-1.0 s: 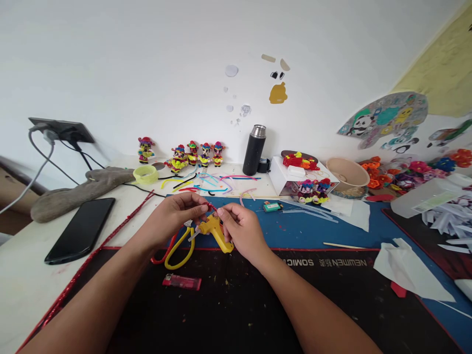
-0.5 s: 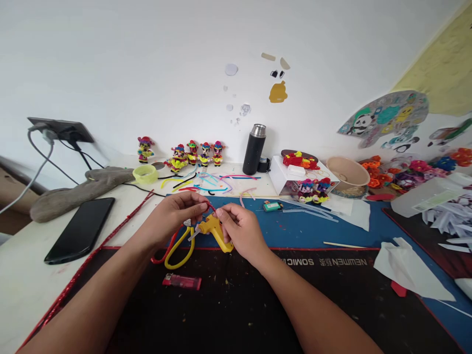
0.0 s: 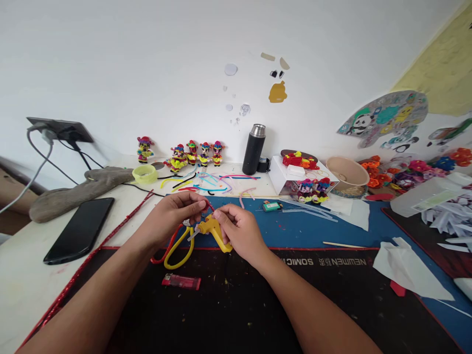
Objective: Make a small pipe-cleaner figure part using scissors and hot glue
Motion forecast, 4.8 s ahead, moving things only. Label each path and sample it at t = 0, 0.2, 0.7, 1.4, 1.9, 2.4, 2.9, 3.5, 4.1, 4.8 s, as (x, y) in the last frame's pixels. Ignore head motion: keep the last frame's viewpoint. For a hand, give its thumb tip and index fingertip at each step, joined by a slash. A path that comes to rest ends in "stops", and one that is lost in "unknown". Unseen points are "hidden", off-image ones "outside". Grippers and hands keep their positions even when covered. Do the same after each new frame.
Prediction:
red pipe-cleaner coil: (209, 206) (209, 206) (214, 209) (219, 204) (218, 204) (219, 204) (216, 206) (245, 223) (243, 229) hidden
pink and blue pipe-cleaner piece: hidden hidden hidden hidden (191, 206) (204, 200) (198, 194) (195, 192) (193, 193) (191, 194)
left hand: (210, 204)/(206, 208) (212, 204)/(207, 209) (217, 209)/(214, 213) (200, 228)/(204, 226) (199, 207)/(193, 207) (210, 208)/(203, 200) (206, 197)/(199, 195) (204, 196)/(198, 195) (202, 200)/(195, 197) (201, 200)/(194, 196)
right hand: (214, 211)/(214, 219) (213, 212)/(213, 220) (212, 214)/(213, 220) (220, 204)/(223, 213) (220, 205)/(222, 213) (221, 203)/(222, 213) (219, 206)/(220, 214) (248, 222)/(248, 231) (252, 224)/(252, 224) (202, 240)/(220, 224)

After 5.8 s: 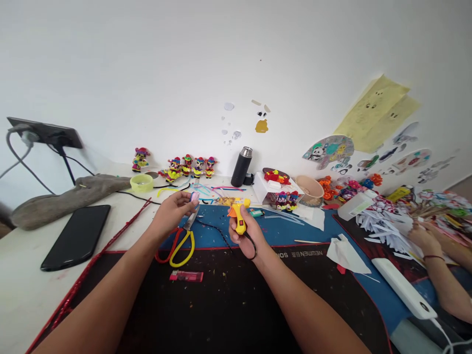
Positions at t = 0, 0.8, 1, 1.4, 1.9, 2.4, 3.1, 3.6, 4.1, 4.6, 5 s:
yellow hot glue gun: (237, 209) (227, 208) (228, 208) (228, 210) (229, 210) (238, 206) (235, 207) (234, 208) (236, 207) (232, 211) (231, 211)
pink and blue pipe-cleaner piece: (194, 198) (194, 196) (194, 195) (193, 195) (195, 196) (202, 202) (198, 198) (194, 198) (209, 207) (217, 214) (218, 213)
left hand: (204, 199)/(194, 200) (199, 199)/(197, 198) (197, 199)/(198, 197) (195, 198)/(197, 196) (200, 197)/(198, 198) (209, 203)/(203, 204) (204, 199)/(201, 199) (196, 198)/(197, 198) (214, 211)/(208, 205) (223, 217)/(219, 213) (224, 217)/(219, 214)
right hand: (241, 203)/(231, 215) (227, 203)/(219, 213) (229, 204)/(221, 214) (228, 205)/(221, 216) (230, 205)/(223, 219) (238, 199)/(231, 211) (235, 202)/(225, 211) (232, 204)/(224, 212) (235, 201)/(226, 211) (224, 208)/(222, 221) (227, 207)/(220, 221)

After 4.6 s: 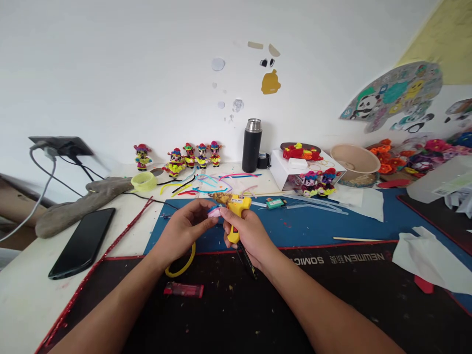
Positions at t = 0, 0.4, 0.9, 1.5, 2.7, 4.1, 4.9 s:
yellow hot glue gun: (235, 206) (233, 207) (233, 207) (236, 206) (238, 204) (220, 220) (216, 220)
pink and blue pipe-cleaner piece: (215, 212) (214, 212) (217, 214) (214, 208) (196, 195) (180, 190) (185, 225)
left hand: (220, 217)/(218, 211) (221, 217)/(217, 212) (224, 219)/(221, 216) (214, 208)/(216, 221) (195, 194)/(198, 199) (183, 187)/(187, 197) (193, 224)/(175, 231)
right hand: (219, 206)/(223, 221) (222, 204)/(221, 220) (224, 203)/(222, 221) (226, 200)/(224, 217) (228, 196)/(224, 213) (217, 229)/(227, 222) (208, 236)/(211, 242)

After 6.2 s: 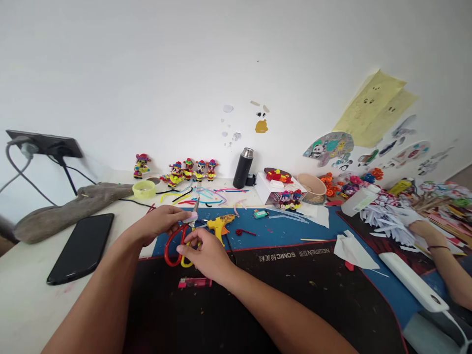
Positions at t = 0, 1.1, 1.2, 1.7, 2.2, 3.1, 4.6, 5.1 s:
red and yellow scissors: (184, 239) (197, 231) (199, 230) (215, 221) (225, 217) (235, 217) (238, 215) (234, 218)
pink and blue pipe-cleaner piece: (192, 216) (205, 220) (206, 221) (203, 205) (208, 208) (202, 198) stops
left hand: (199, 217)/(179, 225) (208, 216)/(210, 221) (208, 216)/(211, 220) (206, 201)/(207, 204) (209, 204)/(215, 206) (208, 203)/(199, 196) (207, 199)/(201, 194) (210, 200)/(203, 196)
right hand: (177, 249)/(186, 242) (195, 233)/(202, 230) (198, 233)/(207, 231) (209, 225)/(212, 229) (227, 212)/(216, 217) (243, 209)/(219, 212) (251, 204)/(219, 211) (235, 212)/(220, 221)

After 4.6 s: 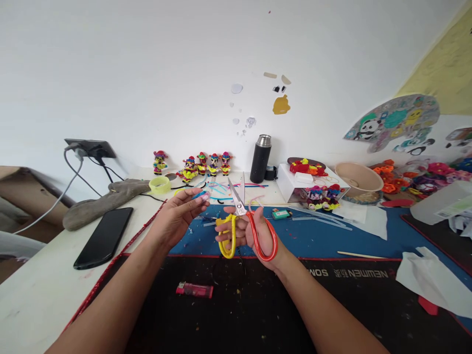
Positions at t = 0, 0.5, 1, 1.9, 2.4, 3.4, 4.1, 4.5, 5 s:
red and yellow scissors: (243, 217) (238, 221) (234, 227) (232, 225) (233, 226) (242, 219) (243, 218) (238, 221) (239, 222)
pink and blue pipe-cleaner piece: (202, 196) (204, 198) (210, 200) stops
left hand: (206, 197)/(202, 191) (208, 199)/(204, 194) (214, 202)/(210, 198) (213, 199)/(210, 204) (214, 199)/(212, 204) (214, 203)/(206, 198) (211, 200)/(205, 199) (213, 202)/(210, 196) (213, 202)/(209, 196)
right hand: (257, 206)/(223, 211) (237, 214)/(223, 223) (220, 233)/(226, 233) (223, 231)/(228, 229) (225, 229)/(231, 232) (237, 213)/(226, 218) (243, 214)/(227, 213) (236, 215)/(223, 225) (240, 221)/(222, 218)

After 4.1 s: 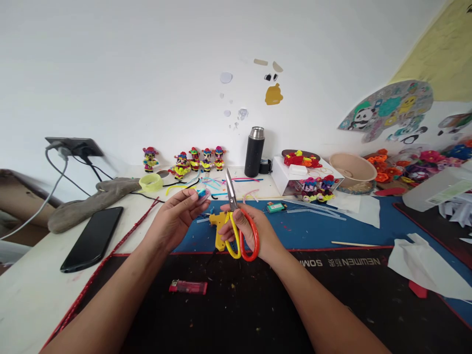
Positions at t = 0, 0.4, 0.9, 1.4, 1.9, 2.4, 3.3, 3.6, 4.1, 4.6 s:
red and yellow scissors: (235, 212) (231, 216) (231, 217) (231, 220) (239, 212) (238, 216) (228, 223) stops
right hand: (233, 208)/(219, 208) (227, 210)/(215, 220) (231, 216)/(214, 214) (246, 204)/(209, 213) (250, 191)/(218, 210) (247, 194)/(214, 214) (216, 226)/(222, 229) stops

